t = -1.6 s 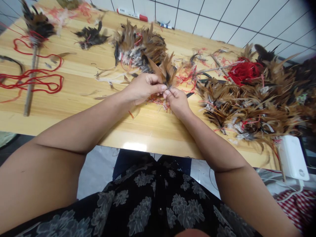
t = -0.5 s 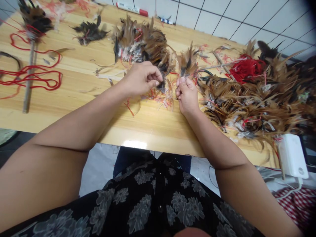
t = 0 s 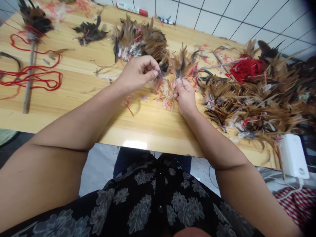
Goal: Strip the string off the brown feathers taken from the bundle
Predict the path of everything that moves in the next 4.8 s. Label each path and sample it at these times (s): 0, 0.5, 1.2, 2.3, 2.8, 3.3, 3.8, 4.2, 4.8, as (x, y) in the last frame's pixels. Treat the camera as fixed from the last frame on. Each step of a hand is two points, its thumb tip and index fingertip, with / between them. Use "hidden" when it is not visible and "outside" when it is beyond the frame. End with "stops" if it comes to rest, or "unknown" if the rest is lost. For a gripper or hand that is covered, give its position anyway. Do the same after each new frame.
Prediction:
small bunch of brown feathers: (182, 67) (180, 66) (172, 70) (179, 70) (172, 70) (172, 69) (168, 72) (170, 73) (165, 70)
left hand: (163, 75)/(157, 73) (167, 67)/(152, 68) (160, 83)/(162, 83) (165, 85)/(168, 80) (166, 83)/(163, 81) (165, 85)/(160, 79) (169, 88)/(160, 86) (171, 91)/(160, 87) (168, 85)/(157, 85)
right hand: (173, 69)/(171, 86) (173, 71)/(170, 88) (163, 78)/(165, 91) (169, 71)/(171, 86) (161, 79)/(166, 91) (161, 81)/(166, 93) (158, 87)/(164, 97) (152, 91)/(161, 99) (155, 86)/(163, 94)

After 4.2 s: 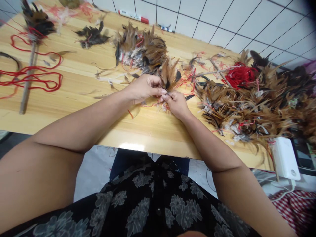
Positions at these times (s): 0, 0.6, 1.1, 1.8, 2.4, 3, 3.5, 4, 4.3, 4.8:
small bunch of brown feathers: (169, 77) (164, 75) (168, 75) (163, 74) (164, 74) (165, 75) (162, 73) (164, 75) (166, 75) (177, 71)
left hand: (170, 94)/(159, 91) (167, 89)/(157, 89) (172, 91)/(162, 93) (171, 77)/(159, 89) (172, 81)/(160, 91) (172, 82)/(159, 90) (168, 84)/(159, 87) (169, 93)/(164, 87) (175, 90)/(165, 89) (162, 74)/(155, 72)
right hand: (152, 94)/(160, 102) (155, 89)/(162, 97) (154, 90)/(162, 100) (159, 92)/(160, 98) (154, 89)/(161, 98) (154, 89)/(162, 98) (160, 86)/(163, 94) (153, 92)/(164, 99) (156, 87)/(165, 98) (170, 76)/(171, 89)

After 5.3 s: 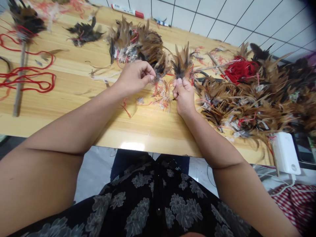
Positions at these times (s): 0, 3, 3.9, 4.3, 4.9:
small bunch of brown feathers: (181, 66) hidden (183, 58) (177, 61) (170, 67)
left hand: (151, 78)/(153, 78) (170, 54)/(156, 58) (157, 80)/(158, 79) (165, 70)/(160, 76) (166, 74)/(159, 81)

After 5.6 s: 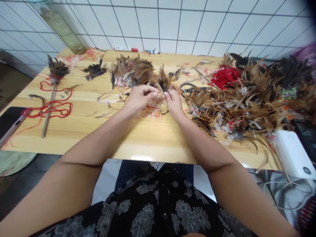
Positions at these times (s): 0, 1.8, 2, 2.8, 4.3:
small bunch of brown feathers: (164, 82) hidden (177, 76) (172, 65) (169, 76)
loose piece of red string: hidden (167, 92) (167, 92) (163, 104) (164, 97)
left hand: (158, 93)/(156, 95) (144, 83)/(137, 84) (149, 87)/(141, 85) (161, 104)/(163, 102) (161, 95)/(160, 93)

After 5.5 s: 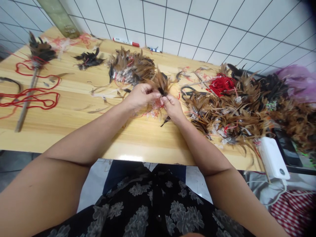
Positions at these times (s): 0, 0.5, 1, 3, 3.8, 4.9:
small bunch of brown feathers: (162, 86) (184, 79) (194, 77) (176, 78) (176, 78) (185, 78)
left hand: (165, 97)/(157, 97) (154, 93)/(157, 94) (172, 82)/(172, 82) (179, 91)/(169, 91) (170, 87)/(166, 83) (178, 87)/(176, 84)
right hand: (156, 92)/(162, 105) (181, 79)/(178, 95) (189, 75)/(184, 91) (168, 82)/(173, 94) (169, 83)/(173, 94) (176, 81)/(174, 91)

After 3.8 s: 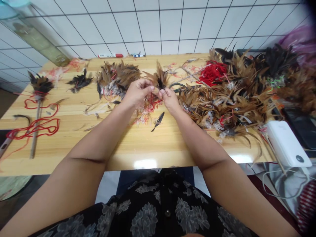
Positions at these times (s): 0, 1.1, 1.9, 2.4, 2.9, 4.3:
small bunch of brown feathers: (160, 79) (170, 76) stops
left hand: (156, 89)/(151, 87) (165, 87)/(161, 85) (157, 85)/(156, 82) (154, 84)/(153, 83) (155, 80)/(156, 79) (157, 81)/(154, 80)
right hand: (156, 85)/(161, 95) (163, 81)/(163, 91) unknown

